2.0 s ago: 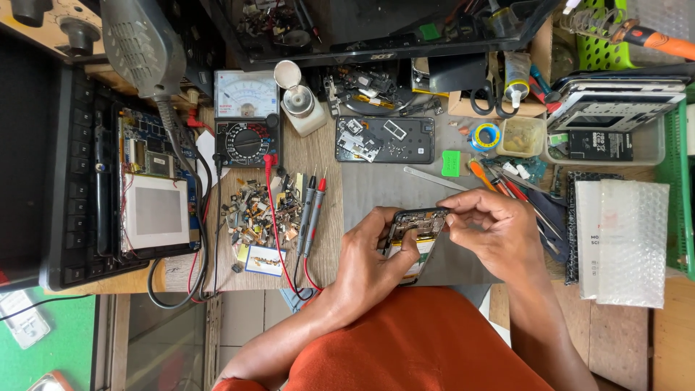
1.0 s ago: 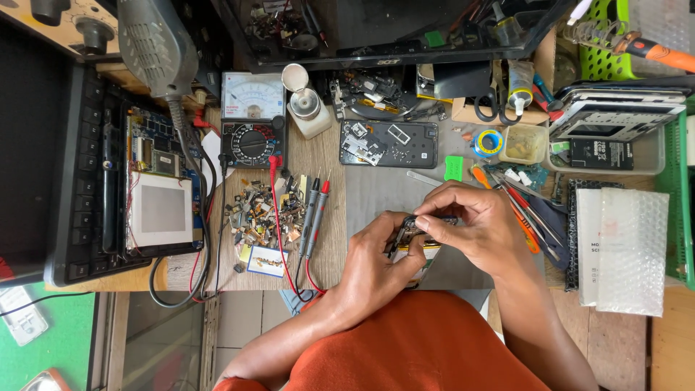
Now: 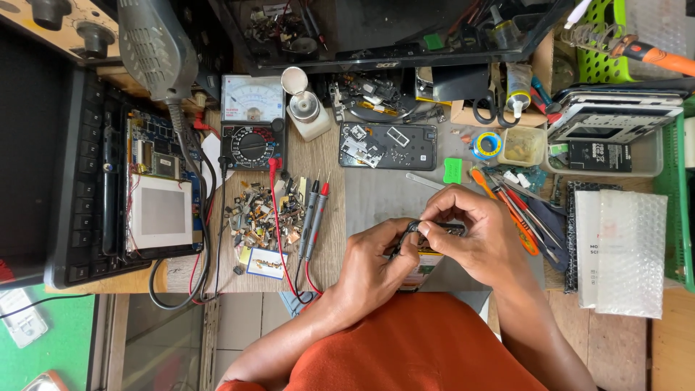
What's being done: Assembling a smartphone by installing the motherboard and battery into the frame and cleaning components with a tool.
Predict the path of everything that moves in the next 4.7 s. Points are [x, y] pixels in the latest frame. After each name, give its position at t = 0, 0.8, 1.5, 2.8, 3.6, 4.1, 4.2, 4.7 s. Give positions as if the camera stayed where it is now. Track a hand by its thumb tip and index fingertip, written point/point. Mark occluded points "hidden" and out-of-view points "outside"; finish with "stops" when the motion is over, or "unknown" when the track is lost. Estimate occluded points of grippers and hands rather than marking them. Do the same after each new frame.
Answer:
opened smartphone with exposed battery: [424, 254] [415, 254] [413, 244] [415, 248] [419, 246] stops
left hand: [412, 232]/[421, 229] [407, 223]/[419, 220] [398, 211]/[409, 209] [409, 236]/[408, 205] [411, 254]/[413, 228] [415, 259]/[417, 232] stops
right hand: [424, 233]/[424, 222] [428, 228]/[421, 201] [421, 219]/[422, 210] [424, 223]/[428, 219] [433, 239]/[434, 228] [433, 248]/[433, 235] [432, 250]/[433, 236] [431, 254]/[434, 239]

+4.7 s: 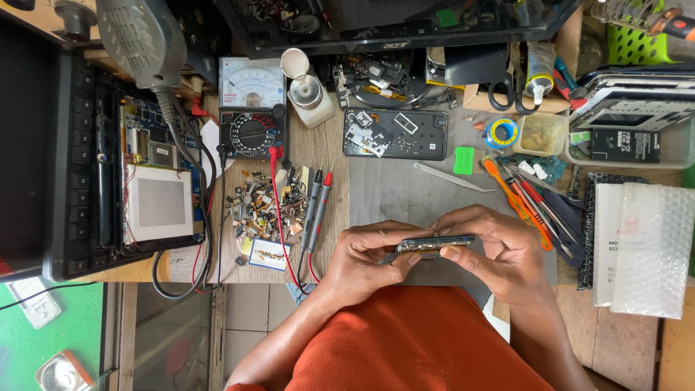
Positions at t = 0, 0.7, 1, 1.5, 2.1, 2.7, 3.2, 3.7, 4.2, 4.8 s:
left hand: [422, 260]/[427, 233] [423, 265]/[428, 238] [421, 261]/[427, 236] [418, 254]/[422, 227] [424, 238]/[426, 205] [425, 246]/[430, 209] [420, 244]/[425, 218] [424, 247]/[433, 230] [422, 252]/[431, 238] [412, 236]/[406, 229]
right hand: [440, 252]/[443, 236] [442, 256]/[444, 241] [441, 255]/[442, 240] [442, 244]/[444, 229] [445, 232]/[458, 204] [439, 233]/[444, 217] [450, 246]/[454, 225] [455, 241]/[458, 224] [456, 243]/[457, 223] [446, 235]/[445, 196]

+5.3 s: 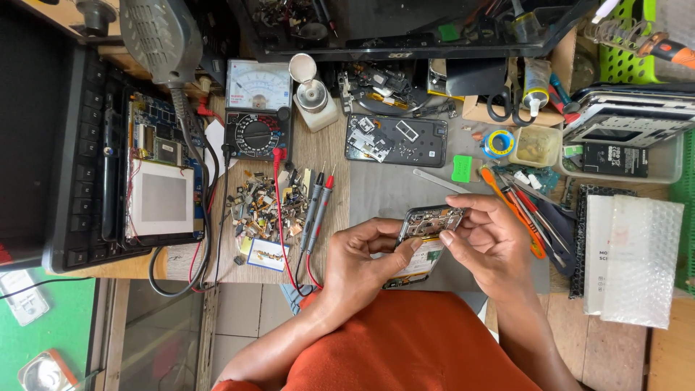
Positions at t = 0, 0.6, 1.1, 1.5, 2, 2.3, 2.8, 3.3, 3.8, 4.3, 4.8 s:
left hand: [417, 246]/[414, 232] [422, 246]/[418, 231] [419, 242]/[414, 228] [413, 232]/[408, 223] [413, 231]/[407, 222] [414, 232]/[406, 221] [429, 251]/[418, 225] [426, 252]/[418, 225] [420, 243]/[412, 220] stops
right hand: [442, 236]/[447, 200] [437, 233]/[446, 196] [439, 232]/[442, 198] [430, 227]/[435, 189] [423, 226]/[430, 189] [431, 220]/[435, 184] [439, 226]/[447, 189] [440, 231]/[448, 195] [438, 221]/[443, 187] [437, 228]/[449, 191] [440, 223]/[445, 185]

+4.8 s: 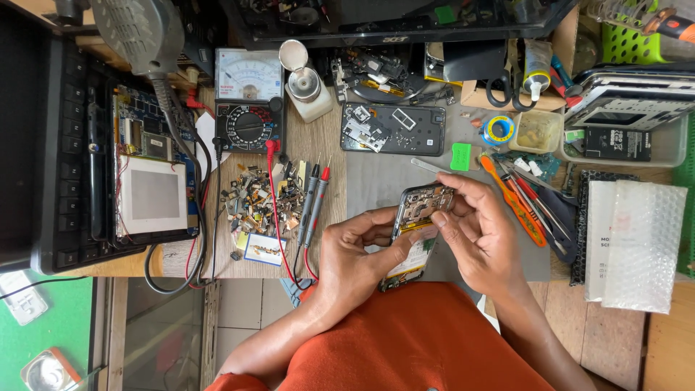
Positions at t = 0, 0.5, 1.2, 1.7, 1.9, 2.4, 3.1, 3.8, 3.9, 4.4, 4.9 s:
opened smartphone with exposed battery: [415, 237] [416, 238] [398, 233] [400, 239] [406, 235] [408, 236] [411, 239] [405, 233] stops
left hand: [421, 237]/[415, 210] [422, 236]/[413, 213] [407, 229]/[397, 215] [411, 236]/[401, 223] [416, 234]/[408, 222] [420, 239]/[416, 221] [424, 245]/[420, 222] [418, 239]/[409, 219] [419, 240]/[409, 219] [415, 234]/[408, 227] [411, 234]/[404, 227]
right hand: [439, 214]/[443, 175] [435, 213]/[436, 174] [432, 232]/[427, 202] [430, 241]/[424, 215] [434, 233]/[427, 211] [429, 232]/[428, 217] [428, 233]/[431, 219] [433, 240]/[429, 215] [436, 235]/[432, 214] [428, 241]/[425, 221] [423, 238]/[422, 214]

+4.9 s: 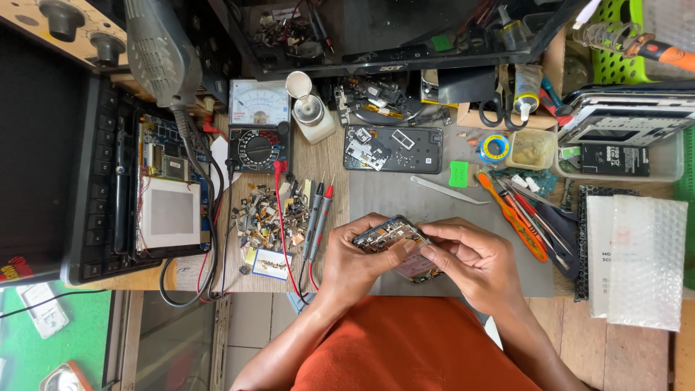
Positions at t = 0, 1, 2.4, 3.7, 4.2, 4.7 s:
opened smartphone with exposed battery: [400, 249] [416, 232] [429, 223] [390, 208] [393, 210] [396, 215]
left hand: [408, 248]/[402, 242] [397, 226]/[368, 243] [418, 253]/[414, 235] [386, 211]/[394, 203] [396, 214]/[404, 205] [395, 217]/[402, 209]
right hand: [420, 252]/[418, 229] [438, 236]/[431, 217] [448, 247]/[445, 222] [451, 233]/[452, 184] [458, 235]/[457, 184] [457, 245]/[458, 191]

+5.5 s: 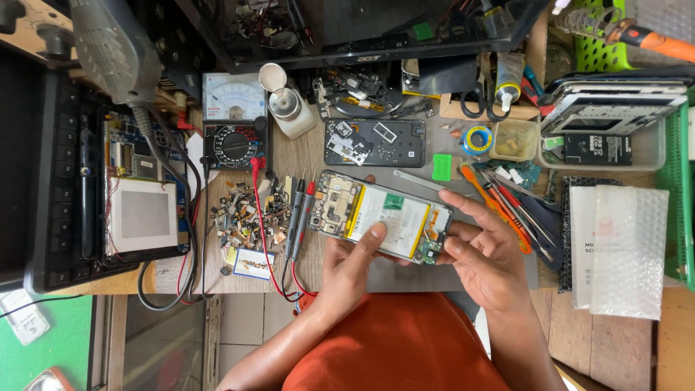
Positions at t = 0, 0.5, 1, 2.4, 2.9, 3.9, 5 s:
opened smartphone with exposed battery: [380, 217] [388, 223] [384, 222] [389, 239] stops
orange toothbrush: [493, 204] [493, 204] [493, 204] [493, 204] [489, 204] [475, 214] [450, 238]
small black phone speaker module: [340, 135] [340, 135] [340, 135] [340, 135] [339, 134] [386, 161] [411, 204]
left hand: [383, 219]/[382, 206] [370, 235]/[398, 245] [357, 226]/[392, 253] [356, 162]/[320, 128] [357, 145]/[327, 119] [397, 192]/[377, 139] [404, 246]/[409, 188]
right hand: [447, 242]/[443, 194] [450, 243]/[445, 203] [444, 244]/[439, 205] [434, 249]/[437, 213] [491, 212]/[493, 201] [488, 226]/[482, 213] [459, 239]/[441, 234]

